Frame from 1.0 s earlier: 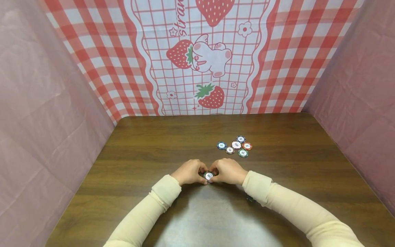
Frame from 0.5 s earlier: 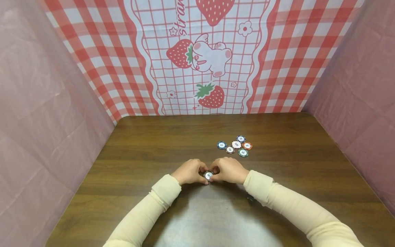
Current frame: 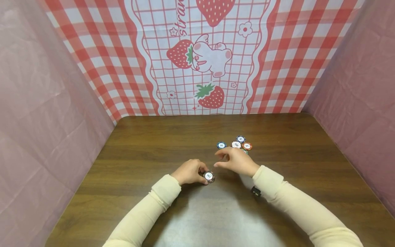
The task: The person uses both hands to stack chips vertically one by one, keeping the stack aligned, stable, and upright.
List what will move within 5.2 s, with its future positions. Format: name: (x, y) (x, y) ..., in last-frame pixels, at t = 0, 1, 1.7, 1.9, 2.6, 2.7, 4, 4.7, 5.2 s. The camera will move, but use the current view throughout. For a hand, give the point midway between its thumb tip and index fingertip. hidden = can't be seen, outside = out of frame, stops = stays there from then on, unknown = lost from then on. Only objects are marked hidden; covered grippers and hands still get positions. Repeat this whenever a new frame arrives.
green poker chip: (246, 152) (246, 152) (246, 152) (246, 152) (243, 153) (243, 153) (243, 154) (242, 150) (238, 145)
right hand: (218, 160) (242, 142) (247, 147) (248, 149) (245, 152) (245, 152) (246, 155) (245, 151) (242, 146)

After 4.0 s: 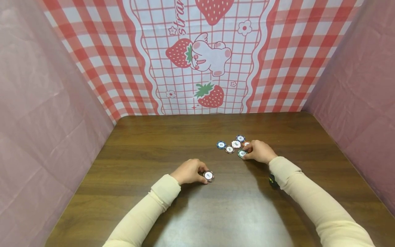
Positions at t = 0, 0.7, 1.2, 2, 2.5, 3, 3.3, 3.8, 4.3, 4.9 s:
green poker chip: (243, 154) (241, 150) (237, 145) (228, 147) (219, 158) (214, 167) (211, 172) (210, 174) stops
right hand: (246, 155) (245, 150) (242, 145) (232, 148) (224, 158) (218, 167) (215, 172) (214, 174) stops

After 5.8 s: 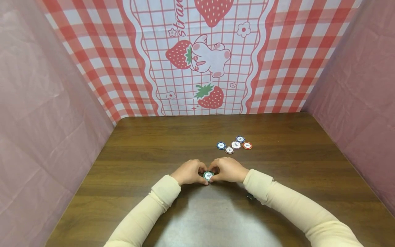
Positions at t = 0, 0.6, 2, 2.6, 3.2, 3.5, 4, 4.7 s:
right hand: (213, 176) (221, 158) (252, 141) (253, 142) (251, 145) stops

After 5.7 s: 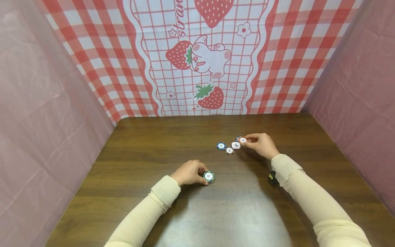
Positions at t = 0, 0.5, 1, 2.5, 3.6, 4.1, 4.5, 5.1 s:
red poker chip: (243, 141) (236, 143) (228, 149) (210, 171) (209, 175) stops
right hand: (247, 141) (240, 144) (233, 150) (214, 171) (212, 175) stops

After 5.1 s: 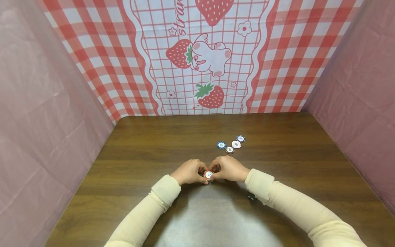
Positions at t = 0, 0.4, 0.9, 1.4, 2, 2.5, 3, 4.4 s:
right hand: (213, 174) (216, 165) (227, 147) (243, 136) (247, 135) (245, 137) stops

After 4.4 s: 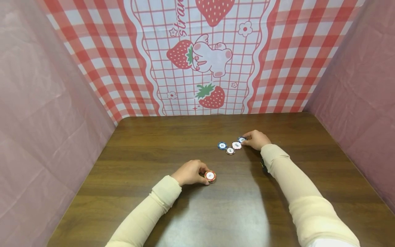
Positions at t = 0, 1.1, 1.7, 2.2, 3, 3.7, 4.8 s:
dark blue poker chip: (242, 140) (244, 139) (236, 136) (229, 141) (218, 158) (212, 169) (210, 175)
right hand: (245, 140) (247, 139) (239, 137) (233, 142) (222, 158) (216, 170) (214, 175)

